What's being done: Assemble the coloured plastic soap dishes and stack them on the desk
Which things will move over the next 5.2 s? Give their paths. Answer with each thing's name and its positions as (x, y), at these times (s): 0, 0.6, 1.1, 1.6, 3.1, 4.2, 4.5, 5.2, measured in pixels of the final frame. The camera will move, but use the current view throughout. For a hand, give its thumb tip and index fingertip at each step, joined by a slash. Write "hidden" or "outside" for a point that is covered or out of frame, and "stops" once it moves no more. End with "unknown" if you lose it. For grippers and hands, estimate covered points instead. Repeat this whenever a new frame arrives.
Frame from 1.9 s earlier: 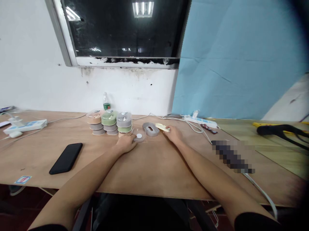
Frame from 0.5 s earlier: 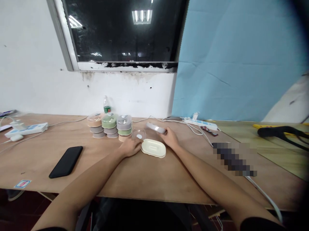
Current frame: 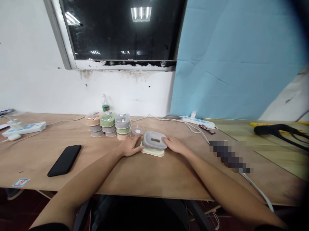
grey slotted soap dish body: (155, 140) (152, 148) (152, 147) (150, 148) (150, 148) (150, 149) (149, 147) (138, 133)
clear soap dish lid: (138, 131) (138, 131) (138, 131) (138, 131) (148, 140) (149, 143) (148, 142) (138, 130)
left hand: (143, 148)/(143, 135) (143, 154)/(143, 144) (144, 151)/(146, 139) (140, 140)/(140, 135) (141, 140)/(135, 148) (143, 145)/(135, 151) (143, 145)/(135, 149) (140, 143)/(135, 146)
right hand: (161, 137)/(167, 149) (157, 144)/(166, 153) (156, 143)/(164, 150) (157, 141)/(164, 148) (159, 137)/(163, 148) (159, 155)/(167, 150) (157, 151)/(167, 149) (146, 148)/(147, 140)

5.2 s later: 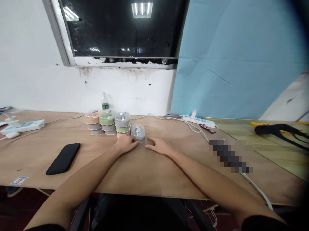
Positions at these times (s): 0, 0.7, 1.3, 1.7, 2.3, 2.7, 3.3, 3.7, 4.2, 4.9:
clear soap dish lid: (138, 130) (138, 130) (138, 130) (138, 130) (138, 130) (138, 129) (140, 130) (141, 130) (144, 125) (151, 127)
left hand: (139, 142)/(134, 144) (138, 145)/(136, 142) (138, 145)/(136, 142) (138, 146)/(136, 142) (137, 140)/(136, 132) (138, 145)/(137, 131) (140, 148)/(140, 131) (140, 147)/(139, 130) (140, 147)/(138, 130) (140, 146)/(141, 137)
right hand: (146, 146)/(147, 138) (145, 144)/(145, 141) (145, 144)/(145, 141) (146, 144)/(145, 141) (146, 144)/(145, 141) (149, 135)/(149, 136) (144, 139)/(144, 130) (144, 138)/(145, 130) (149, 131)/(149, 126) (152, 131)/(155, 129)

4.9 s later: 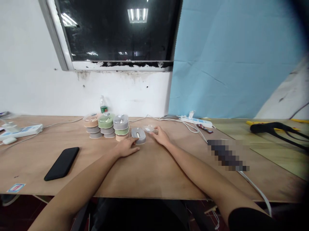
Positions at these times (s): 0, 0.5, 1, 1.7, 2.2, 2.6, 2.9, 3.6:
cream soap dish tray: hidden hidden hidden (144, 140) (163, 119) (170, 125) (164, 125) (158, 126)
grey slotted soap dish body: (139, 135) (139, 137) (140, 138) (140, 131) (140, 127) (142, 130) stops
left hand: (139, 148)/(140, 139) (138, 146)/(136, 140) (138, 145)/(136, 138) (137, 138)/(135, 134) (136, 137)/(134, 131) (137, 139)/(136, 133) stops
right hand: (151, 132)/(154, 131) (147, 128)/(152, 126) (147, 129)/(146, 127) (149, 130)/(146, 125) (173, 121)/(171, 120) (174, 125)/(174, 126) (166, 128)/(167, 130) (159, 129)/(161, 131)

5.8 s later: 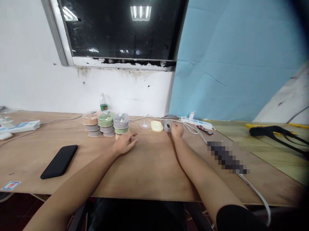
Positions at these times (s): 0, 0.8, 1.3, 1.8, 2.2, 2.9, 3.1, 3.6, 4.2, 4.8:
grey slotted soap dish body: (121, 121) (123, 122) (136, 128) (143, 141) (141, 141) (140, 139) (140, 140) (140, 139) (137, 143) (138, 143)
clear soap dish lid: (121, 117) (123, 117) (136, 123) (143, 136) (142, 135) (141, 134) (141, 135) (140, 133) (138, 130) (143, 125)
left hand: (136, 140)/(137, 135) (124, 130)/(121, 119) (133, 136)/(133, 127) (143, 150)/(142, 141) (142, 150)/(142, 136) (140, 145)/(139, 134) (140, 145)/(139, 134) (138, 139)/(136, 132) (133, 132)/(132, 128) (139, 143)/(140, 135)
right hand: (174, 124)/(171, 127) (168, 123)/(167, 127) (168, 123)/(167, 128) (168, 123)/(167, 124) (165, 125)/(165, 127) (164, 126)/(165, 129) (163, 125)/(163, 127) (146, 129)/(146, 129) (144, 134)/(143, 127) (149, 122)/(149, 126)

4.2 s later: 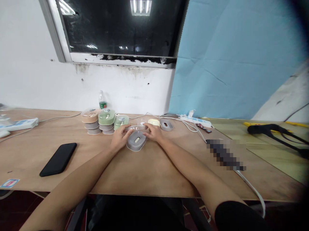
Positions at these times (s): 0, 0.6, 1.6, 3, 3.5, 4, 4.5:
grey slotted soap dish body: (137, 141) (138, 141) (138, 138) (137, 128) (137, 128) (138, 131) (170, 118)
clear soap dish lid: (138, 128) (142, 123) (142, 122) hidden hidden (142, 121) (142, 121)
left hand: (132, 130)/(132, 126) (139, 141)/(139, 133) (140, 148)/(138, 136) (135, 136)/(136, 131) (136, 137)/(136, 131) (133, 135)/(135, 131) (136, 137)/(137, 130)
right hand: (143, 132)/(143, 125) (148, 120)/(148, 124) (144, 126)/(143, 123) unknown

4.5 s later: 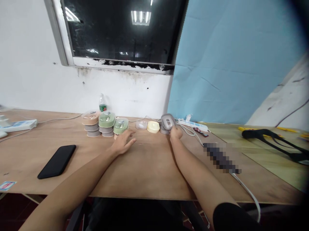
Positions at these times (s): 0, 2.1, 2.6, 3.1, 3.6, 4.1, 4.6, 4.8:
green lidded soap dish: (121, 126) (121, 126) (123, 126) (137, 136) (138, 142) stops
left hand: (135, 139)/(136, 133) (131, 135)/(130, 129) (125, 134)/(124, 124) (137, 144)/(138, 134) (140, 150)/(139, 138) (139, 152)/(140, 137) stops

